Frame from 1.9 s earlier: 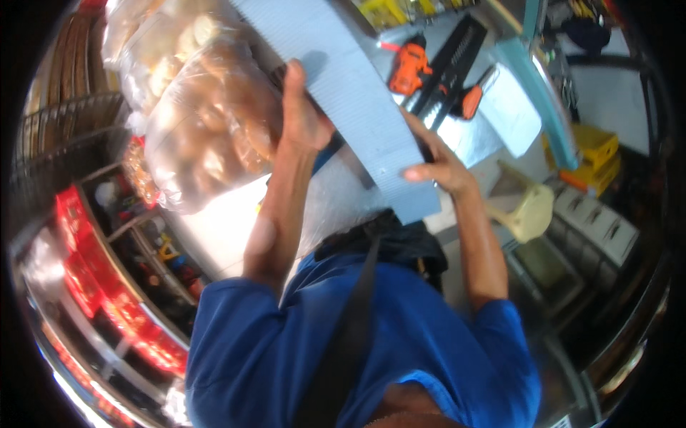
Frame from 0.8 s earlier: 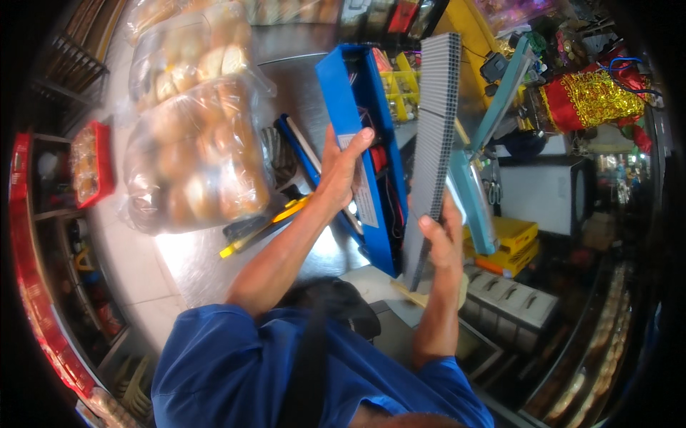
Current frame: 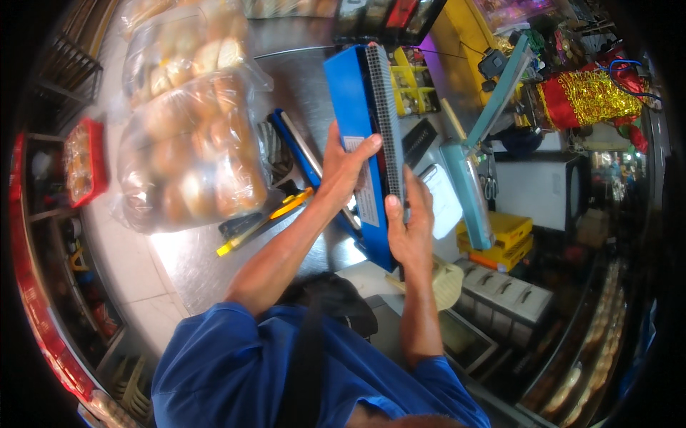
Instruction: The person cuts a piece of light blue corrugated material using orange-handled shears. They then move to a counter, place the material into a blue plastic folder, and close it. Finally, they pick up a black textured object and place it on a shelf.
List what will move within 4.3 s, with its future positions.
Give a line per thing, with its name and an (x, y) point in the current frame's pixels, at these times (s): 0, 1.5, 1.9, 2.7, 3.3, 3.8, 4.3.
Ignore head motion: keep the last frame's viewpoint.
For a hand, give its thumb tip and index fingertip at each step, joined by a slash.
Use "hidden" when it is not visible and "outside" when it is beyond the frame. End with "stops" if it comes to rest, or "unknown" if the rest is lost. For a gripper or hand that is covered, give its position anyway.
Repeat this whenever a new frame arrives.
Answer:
blue impulse heat sealer: (362, 155) (356, 153) (351, 152) (345, 197) (369, 192) (365, 193) (336, 197)
gray-blue corrugated plastic strip: (390, 150) (385, 147) (378, 142) (377, 185) (405, 190) (404, 189) (351, 202)
left hand: (378, 137)/(355, 118) (383, 146)/(361, 124) (377, 144)/(353, 121) (387, 146)/(387, 135) (407, 222)/(376, 143) (409, 214)/(384, 151) (375, 217)/(357, 143)
right hand: (389, 196)/(408, 171) (371, 202)/(398, 167) (374, 199)/(400, 164) (377, 214)/(369, 179) (402, 245)/(380, 202) (396, 253)/(390, 200) (357, 292)/(379, 208)

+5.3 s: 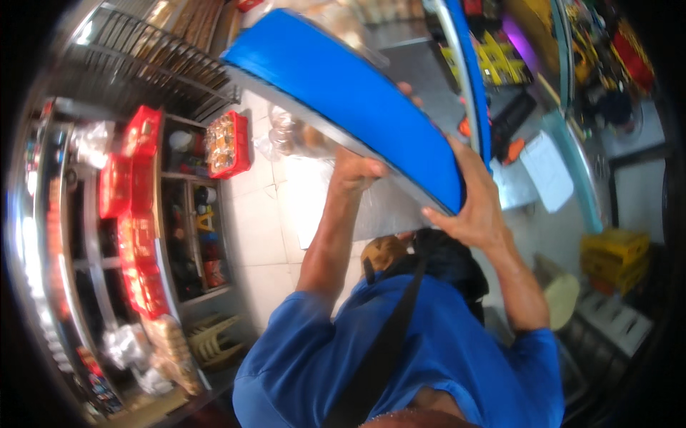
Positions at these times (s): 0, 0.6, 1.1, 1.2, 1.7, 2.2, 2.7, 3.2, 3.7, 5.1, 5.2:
blue impulse heat sealer: (359, 102) (386, 120) (403, 109) (409, 106) (420, 116) (425, 123) (437, 114) (447, 113) (471, 108) (486, 131) (469, 128)
gray-blue corrugated plastic strip: (338, 134) (372, 151) (387, 137) (393, 134) (414, 132) (419, 131) (431, 121) (482, 115) (496, 115) (470, 138) (448, 135)
left hand: (382, 168)/(387, 83) (337, 144)/(335, 68) (332, 85)/(319, 52) (338, 78)/(323, 47) (387, 60)/(355, 41) (410, 56)/(376, 42) (443, 111)/(399, 69) (430, 181)/(415, 125) (497, 221)/(441, 143) (458, 199)/(423, 101) (473, 157)/(436, 69)
right hand: (435, 206)/(454, 133) (437, 205)/(457, 148) (436, 215)/(454, 150) (438, 215)/(454, 148) (439, 222)/(453, 156) (433, 219)/(445, 158) (433, 205)/(444, 152) (480, 126)/(456, 113) (518, 108)/(463, 82) (416, 224)/(446, 161) (413, 227)/(457, 162)

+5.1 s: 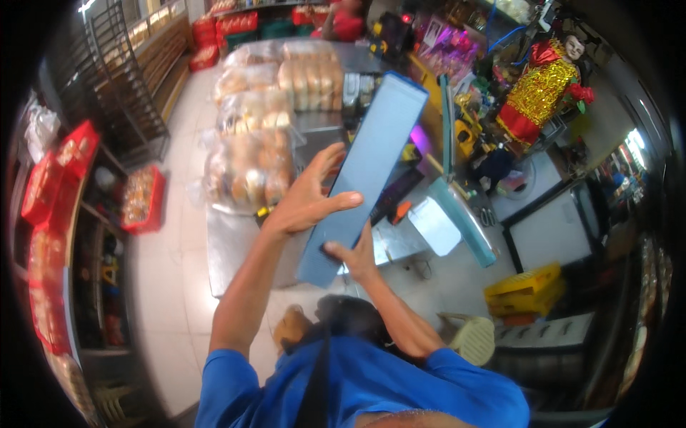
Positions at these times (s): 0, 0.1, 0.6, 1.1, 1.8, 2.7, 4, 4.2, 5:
blue impulse heat sealer: (377, 171) (366, 171) (328, 188) (337, 178) (328, 185) (317, 186) (320, 220) (302, 217) (350, 249)
gray-blue corrugated plastic strip: (367, 177) (352, 176) (320, 193) (324, 197) (316, 203) (309, 204) (301, 233) (290, 236) (327, 260)
left hand: (359, 199)/(338, 151) (367, 173)/(349, 131) (340, 174)/(323, 137) (339, 197)/(327, 150) (329, 205)/(320, 159) (329, 198)/(303, 161) (295, 178)/(292, 166) (259, 171)/(275, 160) (321, 209)/(350, 210)
right hand: (327, 245)/(348, 204) (323, 254)/(357, 207) (306, 269)/(338, 213) (306, 255)/(335, 205) (304, 255)/(332, 210) (298, 259)/(328, 213) (301, 217)/(320, 182) (292, 211)/(309, 172) (418, 271)/(375, 249)

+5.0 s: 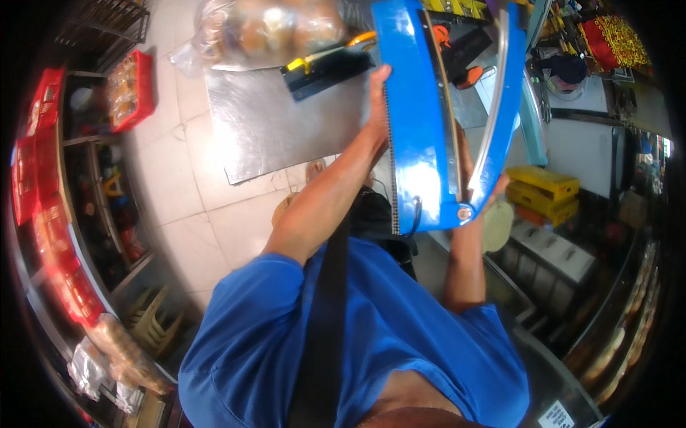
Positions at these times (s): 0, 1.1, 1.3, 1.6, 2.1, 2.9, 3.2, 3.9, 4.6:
blue impulse heat sealer: (423, 123) (402, 67) (394, 62) (394, 64) (376, 84) (336, 98) (334, 95) (318, 101) (329, 97)
left hand: (386, 64)/(419, 67) (367, 103)/(372, 107) (357, 122)/(358, 113) (380, 151)/(357, 115) (348, 140)/(323, 114) (282, 148)/(258, 118) (285, 147)/(261, 115) (276, 176)/(253, 169) outside
right hand: (514, 182)/(451, 126) (401, 104)/(394, 102) (382, 104)/(380, 101) (390, 106)/(400, 92) (415, 51)/(405, 20) (387, 68)/(379, 50) (377, 72)/(367, 51) (360, 88)/(348, 61) (326, 96)/(305, 71)

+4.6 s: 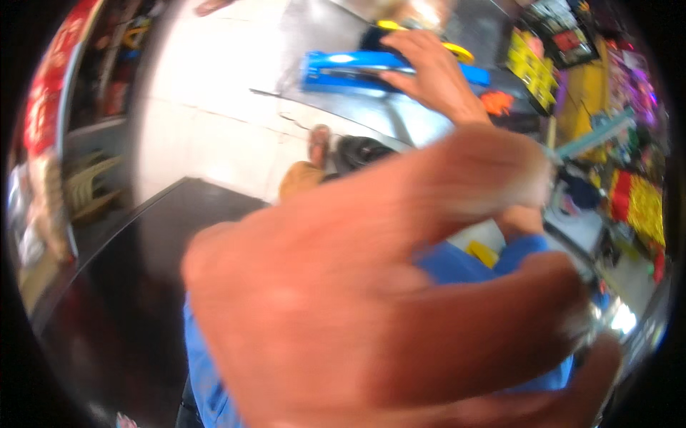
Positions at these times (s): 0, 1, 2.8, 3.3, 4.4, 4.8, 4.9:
blue impulse heat sealer: (391, 73) (391, 73) (407, 53) (464, 75) (496, 54) stops
left hand: outside (494, 214)/(571, 116) (296, 74)/(303, 30) (380, 138)/(367, 88) (446, 104)/(415, 74) (443, 96)/(413, 62) (445, 97)/(414, 66)
right hand: (390, 71)/(389, 40) (408, 186)/(412, 184) (445, 80)/(445, 59) (482, 73)/(476, 56) (413, 117)/(406, 125) (415, 125)/(410, 130) (414, 143)/(412, 149)

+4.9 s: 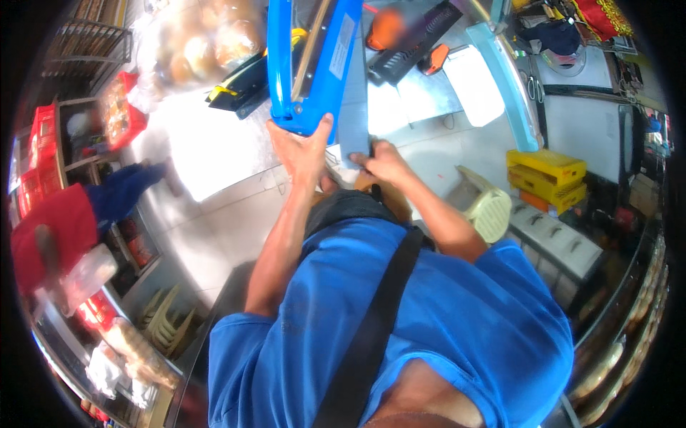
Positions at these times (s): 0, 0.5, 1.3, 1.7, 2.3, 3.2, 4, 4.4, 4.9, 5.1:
blue impulse heat sealer: (314, 53) (324, 58) (328, 20) (328, 13) outside stops
gray-blue corrugated plastic strip: (354, 96) (384, 129) (434, 150) (459, 146) (428, 105) (446, 140) (462, 141) (452, 155) (470, 168) (480, 181)
left hand: (329, 116)/(290, 114) (346, 106)/(308, 109) (361, 71)/(326, 72) (345, 54)/(308, 55) (426, 68)/(378, 30) (463, 147)/(448, 117) (455, 125)/(453, 108) (438, 132)/(438, 123) (481, 186)/(483, 156) (484, 200)/(493, 167)
right hand: (353, 155)/(358, 158) (414, 179)/(412, 180) (482, 204)/(479, 203) (506, 217)/(502, 219) (461, 184)/(464, 178) (432, 154)/(436, 125) (442, 161)/(447, 131) (446, 168)/(458, 161) (446, 189)/(444, 160) (455, 197)/(449, 166)

